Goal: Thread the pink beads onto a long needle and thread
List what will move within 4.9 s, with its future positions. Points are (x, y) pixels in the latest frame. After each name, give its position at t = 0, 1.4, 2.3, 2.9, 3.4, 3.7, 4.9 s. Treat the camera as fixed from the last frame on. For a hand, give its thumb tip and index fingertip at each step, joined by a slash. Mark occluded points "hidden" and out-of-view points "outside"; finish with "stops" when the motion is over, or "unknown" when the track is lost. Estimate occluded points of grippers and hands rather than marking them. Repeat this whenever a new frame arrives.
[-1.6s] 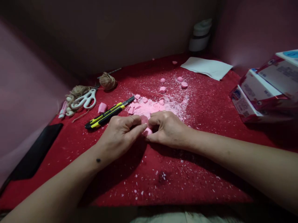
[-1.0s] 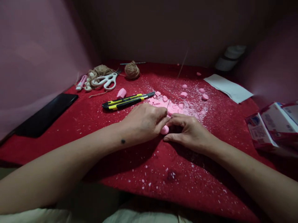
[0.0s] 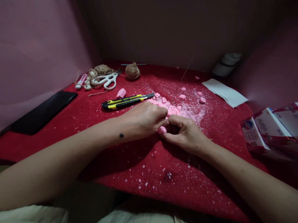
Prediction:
long thin needle: (181, 82) (180, 80) (177, 80) (171, 79) (165, 78) (160, 77) (166, 80)

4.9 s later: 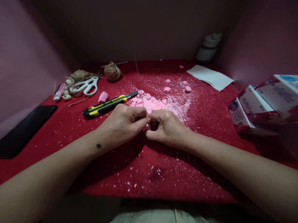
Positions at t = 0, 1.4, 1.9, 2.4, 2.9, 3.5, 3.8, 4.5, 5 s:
long thin needle: (138, 76) (150, 73) (142, 72) (133, 71) (124, 70) (127, 75) (137, 76) (156, 77) (142, 77)

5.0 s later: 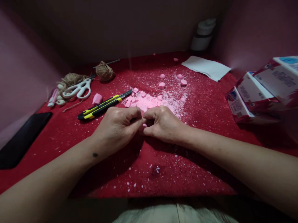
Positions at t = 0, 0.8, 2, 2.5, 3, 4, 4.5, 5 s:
long thin needle: (132, 74) (121, 76) (111, 75) (114, 74) (110, 73) stops
left hand: (143, 120)/(142, 127) (143, 123)/(143, 130) (136, 115)/(132, 124) (137, 115)/(133, 123) (137, 113)/(133, 122) (137, 116)/(134, 123) (136, 117)/(133, 124) (138, 118)/(135, 125)

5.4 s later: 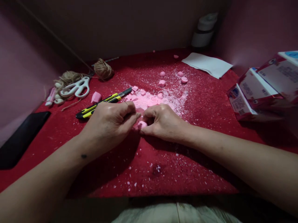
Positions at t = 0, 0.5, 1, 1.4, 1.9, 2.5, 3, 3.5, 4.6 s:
long thin needle: (93, 71) (98, 73) (105, 73) (102, 73) (102, 73) (127, 68) (137, 63) (137, 63) (122, 66)
left hand: (137, 114)/(134, 122) (136, 115)/(134, 123) (137, 117)/(134, 125) (138, 116)/(134, 124) (138, 117)/(134, 125) (140, 118)/(136, 129) (140, 120)/(139, 129) (140, 120)/(139, 128) (138, 117)/(135, 128)

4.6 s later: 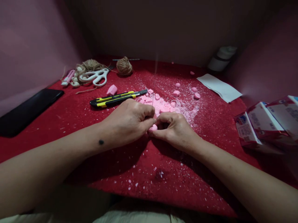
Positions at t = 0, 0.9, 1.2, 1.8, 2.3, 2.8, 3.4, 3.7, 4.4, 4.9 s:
round pink bead: (153, 129) (152, 128) (152, 128) (153, 129) (153, 129) (153, 129) (153, 129) (153, 129) (158, 122) (160, 123)
long thin needle: (156, 71) (127, 58) (145, 67) (155, 71) (156, 72) (158, 74) (158, 74) (159, 74) (126, 59) (121, 55)
left hand: (154, 119)/(149, 128) (149, 109)/(142, 116) (152, 117)/(142, 125) (151, 121)/(145, 130) (152, 121)/(147, 130) (153, 122)/(147, 131) (153, 122)/(147, 132) (153, 122)/(146, 130) (154, 110)/(150, 117) (154, 109)/(150, 118)
right hand: (153, 131)/(157, 133) (152, 130)/(157, 133) (150, 134)/(155, 132) (151, 131)/(155, 132) (152, 131)/(156, 133) (151, 132)/(157, 132) (151, 134)/(154, 132) (151, 133)/(155, 132) (157, 128)/(158, 124) (159, 128)/(160, 124)

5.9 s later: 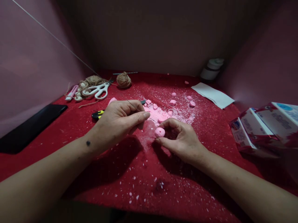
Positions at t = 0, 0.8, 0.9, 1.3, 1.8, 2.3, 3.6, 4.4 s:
long thin needle: (101, 77) (94, 76) (94, 75) (70, 66) (54, 64) (50, 61) (54, 28) (74, 68)
white paper tissue: (213, 95) (213, 95) (213, 95) (213, 95) (215, 89) (217, 83) (171, 163) (217, 74)
left hand: (150, 115)/(144, 122) (150, 116)/(145, 123) (149, 115)/(144, 123) (147, 111)/(141, 121) (143, 108)/(138, 118) (145, 107)/(139, 117) (145, 115)/(142, 121) (126, 86)/(117, 95)
right hand: (157, 137)/(160, 134) (155, 140)/(153, 127) (158, 136)/(156, 122) (200, 87)/(196, 84) unknown

